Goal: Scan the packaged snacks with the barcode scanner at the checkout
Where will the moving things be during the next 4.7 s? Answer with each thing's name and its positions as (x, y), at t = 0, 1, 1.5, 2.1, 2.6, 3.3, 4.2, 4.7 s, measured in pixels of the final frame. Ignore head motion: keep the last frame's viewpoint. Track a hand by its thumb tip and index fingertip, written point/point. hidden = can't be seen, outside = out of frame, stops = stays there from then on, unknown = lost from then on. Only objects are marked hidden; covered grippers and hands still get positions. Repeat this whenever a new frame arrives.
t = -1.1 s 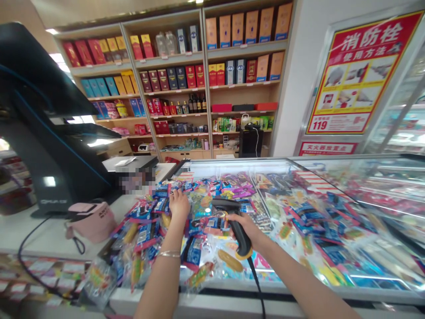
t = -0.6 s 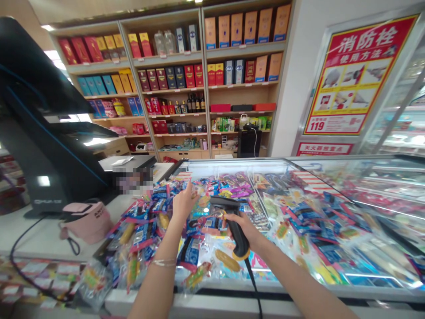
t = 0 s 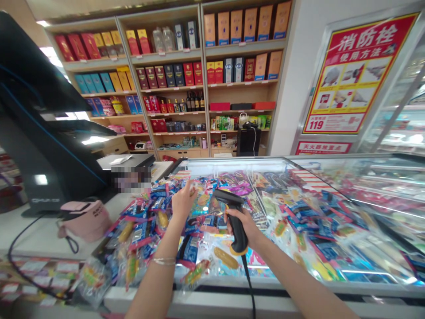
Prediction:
black and yellow barcode scanner: (234, 218) (312, 197) (367, 231) (366, 227) (386, 230) (245, 210) (255, 206) (310, 202)
clear snack packet: (193, 190) (259, 186) (279, 187) hidden hidden hidden hidden hidden
blue and pink snack packet: hidden hidden hidden hidden hidden (205, 187) (206, 186) (233, 193)
left hand: (196, 189)/(191, 182) (268, 189)/(255, 179) (299, 205)/(286, 191) (305, 205)/(295, 194) (251, 190)/(246, 185) (212, 188)/(205, 187) (216, 188)/(208, 186) (243, 202)/(233, 188)
right hand: (226, 209)/(226, 217) (308, 190)/(302, 191) (359, 223)/(353, 225) (357, 220)/(352, 223) (376, 220)/(367, 218) (237, 203)/(237, 206) (248, 200)/(247, 207) (301, 196)/(296, 197)

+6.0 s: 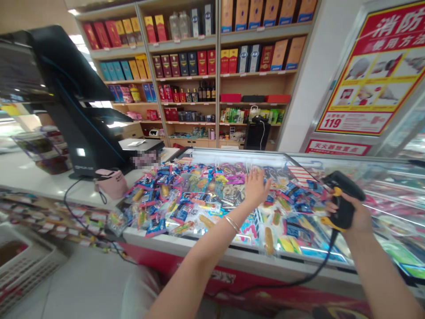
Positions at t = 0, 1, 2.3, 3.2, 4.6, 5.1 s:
black and yellow barcode scanner: (343, 200) (217, 183) (213, 192) (212, 193) (324, 217) (324, 216)
blue and pink snack packet: hidden (161, 172) (181, 173) (181, 172) (274, 205) (274, 205)
left hand: (270, 179)/(263, 169) (173, 179)/(164, 177) (183, 180)/(182, 170) (182, 180)/(182, 170) (274, 214)/(274, 196) (272, 214)/(274, 200)
right hand: (339, 195)/(332, 190) (213, 179)/(213, 182) (205, 189)/(207, 194) (204, 189)/(206, 194) (319, 209)/(317, 209) (318, 210)/(316, 213)

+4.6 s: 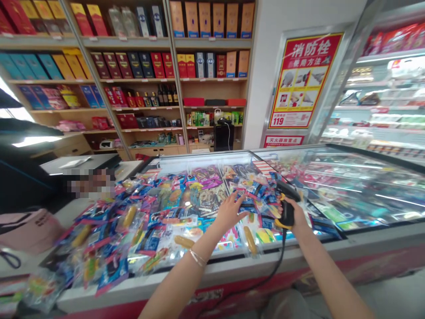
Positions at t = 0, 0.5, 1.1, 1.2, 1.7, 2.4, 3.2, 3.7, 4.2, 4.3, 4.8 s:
black and yellow barcode scanner: (287, 204) (287, 203) (268, 193) (247, 188) (191, 202) (192, 207) (192, 207) (196, 202) (197, 203) (197, 203) (217, 179)
blue and pink snack packet: hidden hidden hidden hidden (152, 198) (154, 193) (156, 188) (159, 187) (161, 185) (162, 184) (165, 174)
left hand: (249, 213)/(246, 195) (247, 213)/(247, 198) (197, 181)/(195, 170) (176, 180)/(175, 171) (162, 224)/(164, 208) unknown
right hand: (282, 198)/(281, 198) (282, 199)/(281, 202) (262, 188)/(261, 188) (240, 183)/(239, 183) (185, 197)/(186, 200) (185, 203)/(186, 207) (185, 202)/(186, 209) (190, 197)/(191, 200) (191, 197)/(190, 199) (191, 197)/(191, 200) (213, 173)/(212, 173)

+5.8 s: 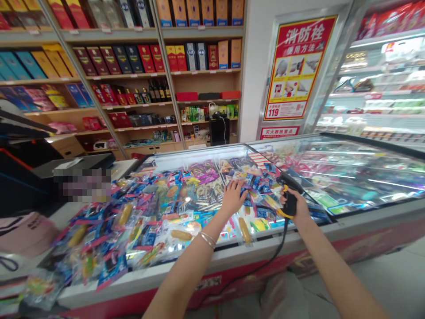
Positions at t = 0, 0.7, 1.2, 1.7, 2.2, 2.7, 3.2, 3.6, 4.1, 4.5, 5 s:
black and yellow barcode scanner: (290, 195) (292, 193) (216, 178) (180, 206) (180, 207) (180, 205) (183, 201) (183, 201) (183, 201) (181, 196) (236, 172)
blue and pink snack packet: hidden hidden hidden hidden (133, 191) (147, 183) (154, 182) (155, 182) (156, 181) (157, 176) (179, 164)
left hand: (246, 191)/(245, 181) (238, 183)/(231, 170) (137, 181)/(124, 177) (141, 190)/(131, 188) (139, 193)/(132, 186) (141, 190)/(145, 176) (147, 191)/(155, 175) (148, 191)/(156, 175) (148, 191)/(157, 175) (150, 184)/(149, 173) (179, 169)/(171, 159)
right hand: (286, 189)/(286, 190) (288, 187)/(287, 188) (212, 175)/(211, 175) (172, 201)/(172, 203) (172, 202)/(172, 206) (172, 200)/(174, 206) (176, 196)/(177, 201) (176, 196)/(178, 201) (176, 196)/(178, 201) (176, 191)/(176, 194) (231, 167)/(228, 165)

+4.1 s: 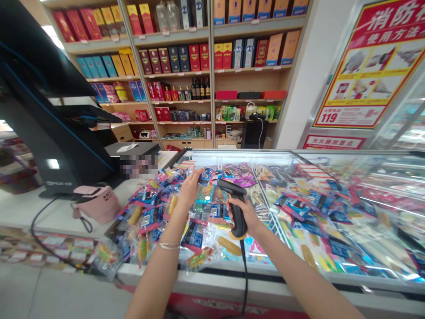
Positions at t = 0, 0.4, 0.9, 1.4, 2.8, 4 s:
black and yellow barcode scanner: (236, 206) (236, 201) (325, 189) (396, 242) (379, 218) (232, 209)
blue and pink snack packet: (203, 176) (205, 172) (239, 164) (298, 204) hidden hidden
left hand: (194, 185)/(204, 170) (198, 179)/(198, 167) (239, 170)/(231, 157) (305, 205)/(295, 191) (256, 167)/(249, 154) (191, 189)/(185, 183)
right hand: (229, 199)/(229, 205) (232, 195)/(229, 196) (320, 181)/(309, 177) (389, 230)/(378, 227) (370, 212)/(356, 205) (224, 201)/(219, 202)

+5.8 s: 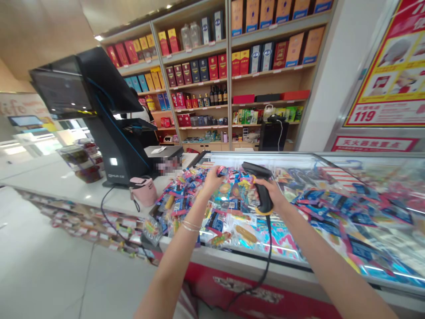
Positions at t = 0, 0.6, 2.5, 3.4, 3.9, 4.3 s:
black and yellow barcode scanner: (261, 186) (424, 230) (275, 194) (268, 202) stops
right hand: (255, 181)/(255, 184) (409, 221)/(401, 217) (264, 187)/(269, 191) (256, 198)/(262, 203) stops

